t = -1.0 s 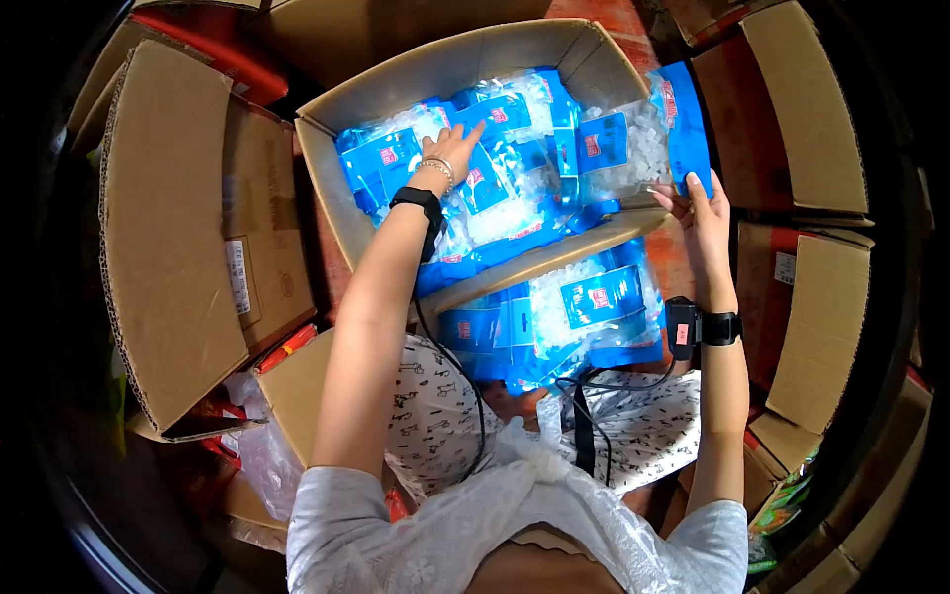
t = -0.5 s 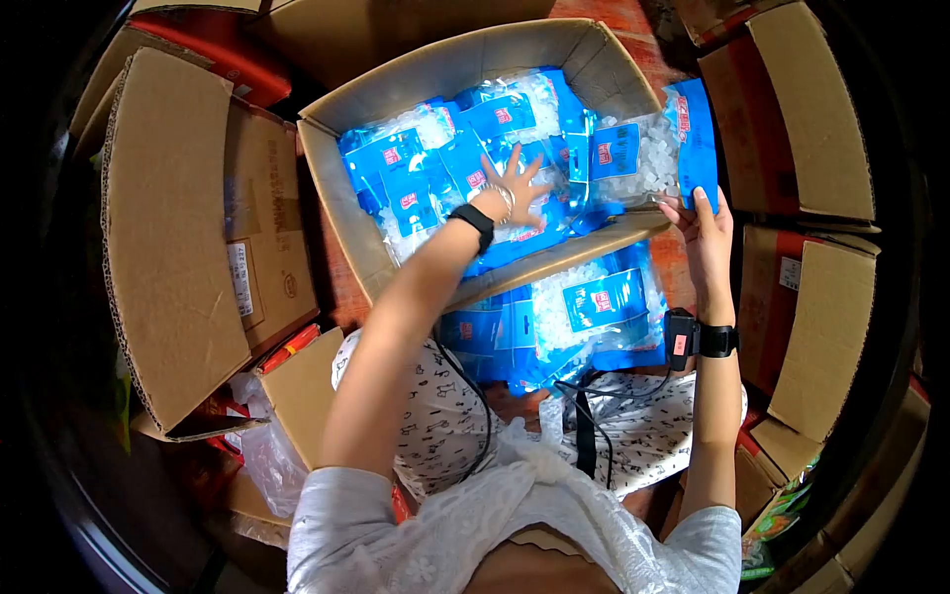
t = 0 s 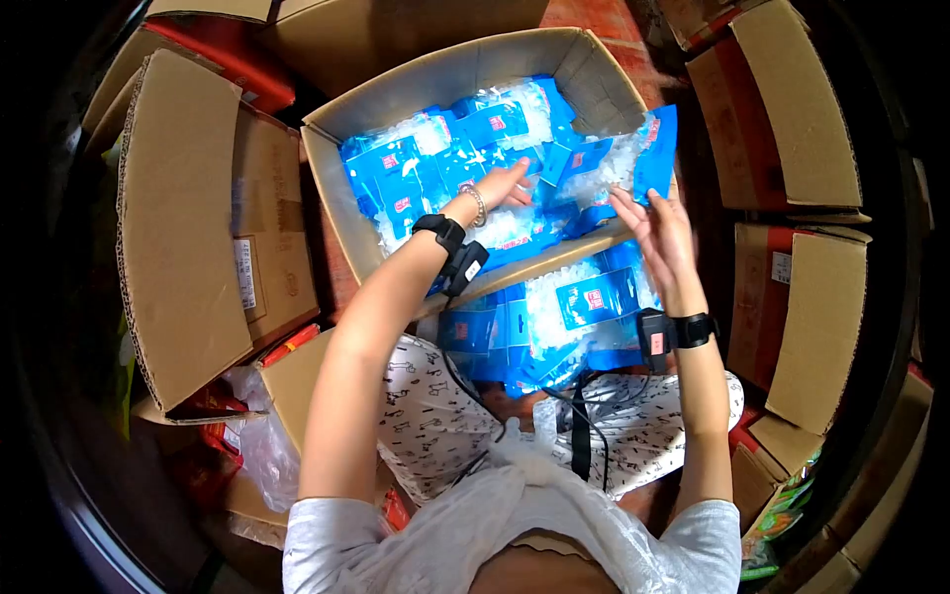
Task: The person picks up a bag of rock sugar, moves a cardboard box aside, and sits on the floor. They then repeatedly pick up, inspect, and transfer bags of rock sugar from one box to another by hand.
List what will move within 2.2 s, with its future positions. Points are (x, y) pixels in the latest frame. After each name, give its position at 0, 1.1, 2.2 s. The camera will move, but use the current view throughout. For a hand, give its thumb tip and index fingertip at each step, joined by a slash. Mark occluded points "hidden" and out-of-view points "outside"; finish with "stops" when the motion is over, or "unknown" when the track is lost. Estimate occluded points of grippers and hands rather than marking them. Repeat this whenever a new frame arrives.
blue and clear rock sugar bag: (612, 166) (559, 183) hidden
blue and clear rock sugar bag: (589, 309) (601, 307) (645, 233)
left hand: (530, 164)/(525, 171) (516, 191)/(510, 194) (634, 237)/(622, 230)
right hand: (650, 192)/(642, 176) (644, 289)/(654, 270) (763, 299)/(766, 269)

